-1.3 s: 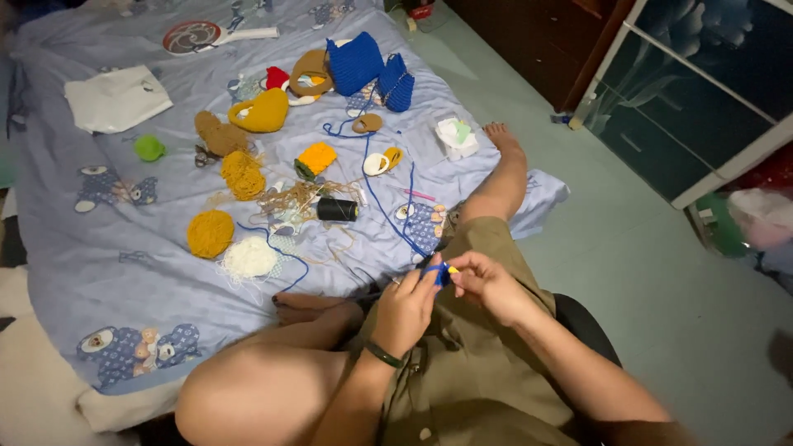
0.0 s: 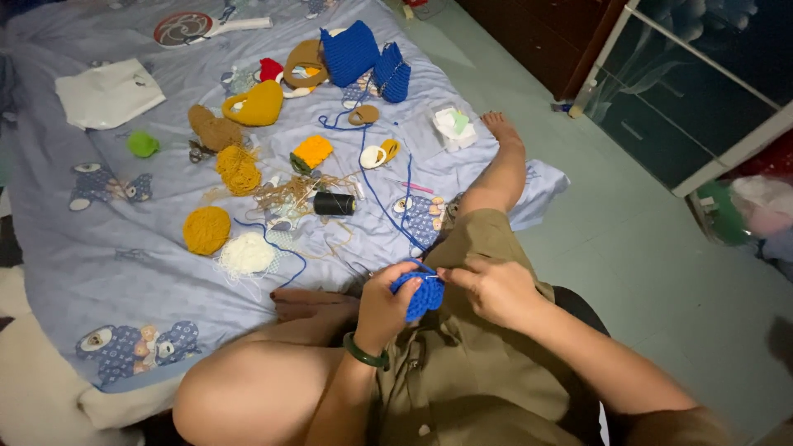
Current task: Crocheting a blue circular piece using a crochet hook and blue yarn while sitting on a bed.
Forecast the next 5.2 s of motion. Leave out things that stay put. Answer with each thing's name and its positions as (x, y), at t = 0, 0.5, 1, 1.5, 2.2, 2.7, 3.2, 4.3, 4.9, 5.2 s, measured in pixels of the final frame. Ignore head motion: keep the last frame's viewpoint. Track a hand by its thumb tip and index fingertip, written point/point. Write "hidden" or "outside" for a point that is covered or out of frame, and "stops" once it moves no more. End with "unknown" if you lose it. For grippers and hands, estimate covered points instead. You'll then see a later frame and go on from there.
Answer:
blue circular crochet piece: (421, 295) (419, 273) (425, 291) (435, 282) (450, 283) (459, 268) (467, 256) (490, 249) (465, 300) (455, 309)
yellow-handled crochet hook: (444, 275) (442, 266) (455, 274) (463, 277) (481, 258) (481, 236) (483, 235) hidden (525, 287) (532, 303)
left hand: (418, 281)/(417, 269) (431, 271)/(414, 258) (428, 287)/(429, 262) (428, 293)/(439, 277) (457, 285)/(456, 277) (470, 271)/(464, 262) (468, 248)/(467, 251) (475, 255)/(506, 216) (479, 297)/(485, 284) (468, 309)/(477, 296)
right hand: (467, 286)/(450, 280) (443, 275)/(440, 277) (466, 282)/(451, 277) (475, 286)/(458, 278) (485, 257)/(470, 247) (490, 248)/(477, 233) (492, 250)/(477, 223) (505, 252)/(495, 238) (526, 288)/(546, 303) (528, 301)/(552, 319)

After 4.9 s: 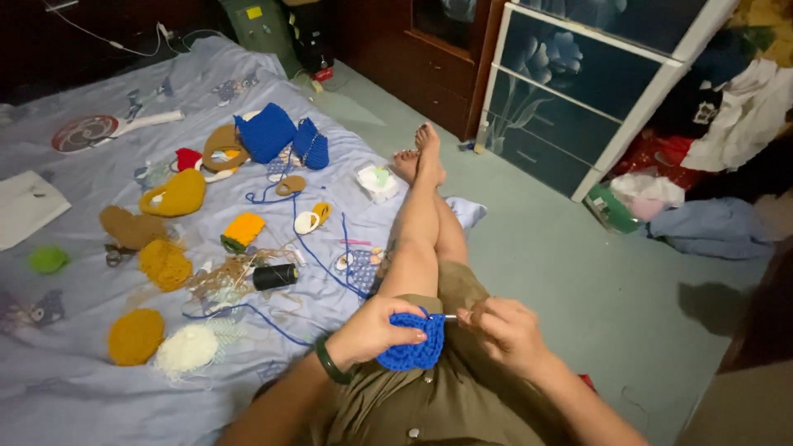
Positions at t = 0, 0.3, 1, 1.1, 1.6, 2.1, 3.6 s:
blue circular crochet piece: (414, 343) (406, 354) (430, 334) (422, 341) (426, 332) (432, 350) (405, 369)
yellow-handled crochet hook: (461, 317) (468, 331) (461, 332) (454, 337) (444, 318) (452, 319) (421, 326)
left hand: (425, 336)/(428, 322) (417, 351)/(423, 336) (435, 340)/(441, 315) (427, 340)/(431, 298) (426, 321)/(428, 308) (436, 328)/(436, 321) (416, 327)/(412, 342)
right hand: (462, 318)/(481, 327) (464, 330)/(487, 340) (464, 336)/(448, 320) (458, 341)/(440, 327) (447, 323)/(445, 312) (456, 322)/(456, 320) (424, 326)/(428, 323)

